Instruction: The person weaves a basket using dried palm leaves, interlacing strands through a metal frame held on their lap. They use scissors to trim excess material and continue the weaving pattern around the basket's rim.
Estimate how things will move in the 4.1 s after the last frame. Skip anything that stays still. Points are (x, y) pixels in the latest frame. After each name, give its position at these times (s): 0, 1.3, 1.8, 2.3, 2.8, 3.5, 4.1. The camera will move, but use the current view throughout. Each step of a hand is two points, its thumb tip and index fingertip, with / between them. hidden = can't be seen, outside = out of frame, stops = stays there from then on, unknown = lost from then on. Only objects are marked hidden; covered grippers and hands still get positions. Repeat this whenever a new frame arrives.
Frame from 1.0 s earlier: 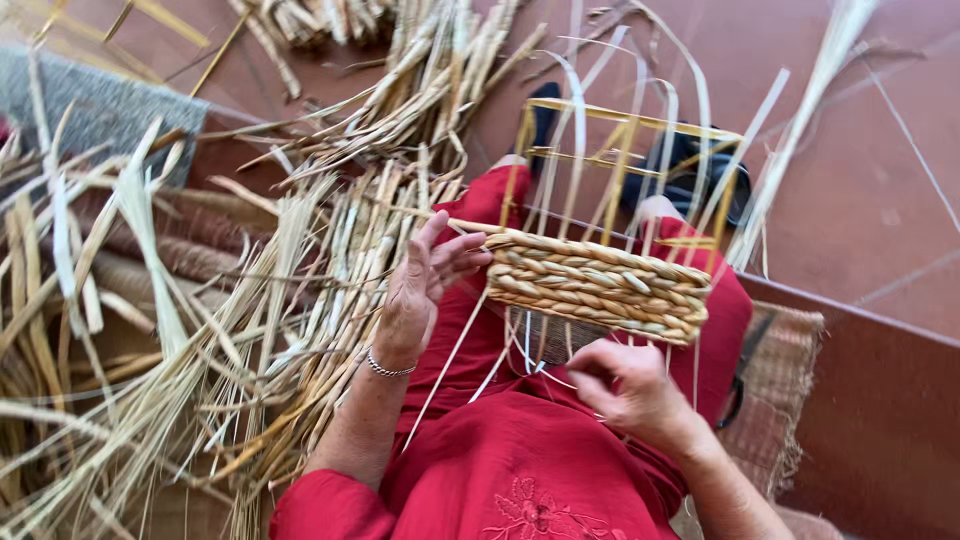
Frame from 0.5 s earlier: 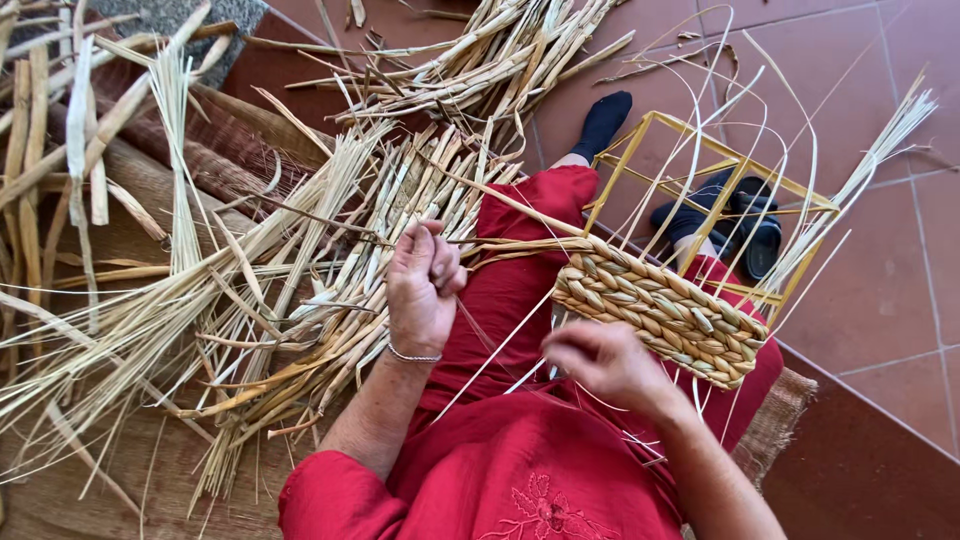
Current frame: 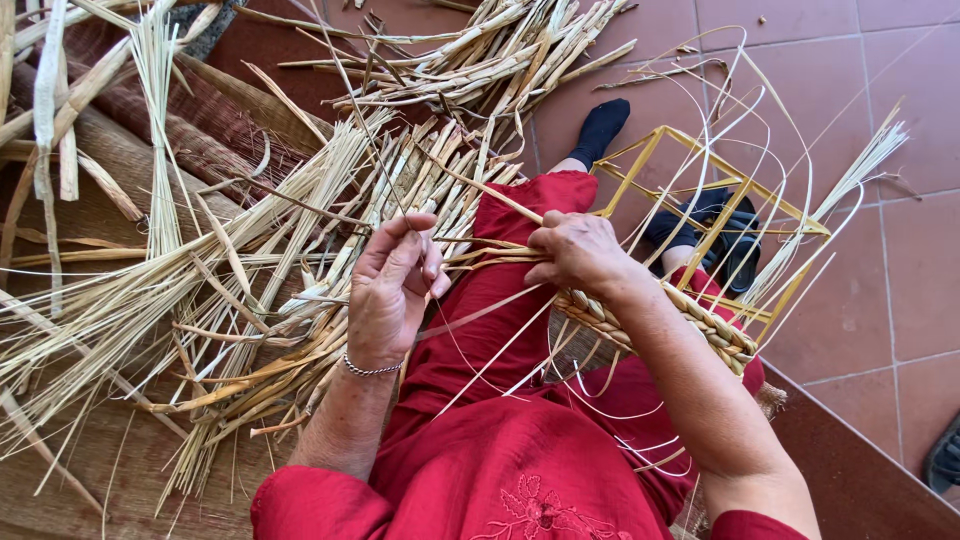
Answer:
partly woven basket on yellow metal frame: (675, 278) (673, 275) (667, 281) (660, 281) (658, 287) (661, 291) (664, 293)
left hand: (416, 239)/(431, 222) (584, 266)/(581, 259) (586, 251)/(576, 230) (586, 226)/(578, 213) (585, 228)/(567, 206) (593, 229)/(607, 234) (581, 237)/(579, 225)
right hand: (531, 276)/(535, 248) (547, 220)/(557, 217) (601, 199)/(602, 201) (625, 211)/(615, 218) (629, 222)/(636, 195) (606, 255)/(600, 229) (630, 242)/(632, 246)

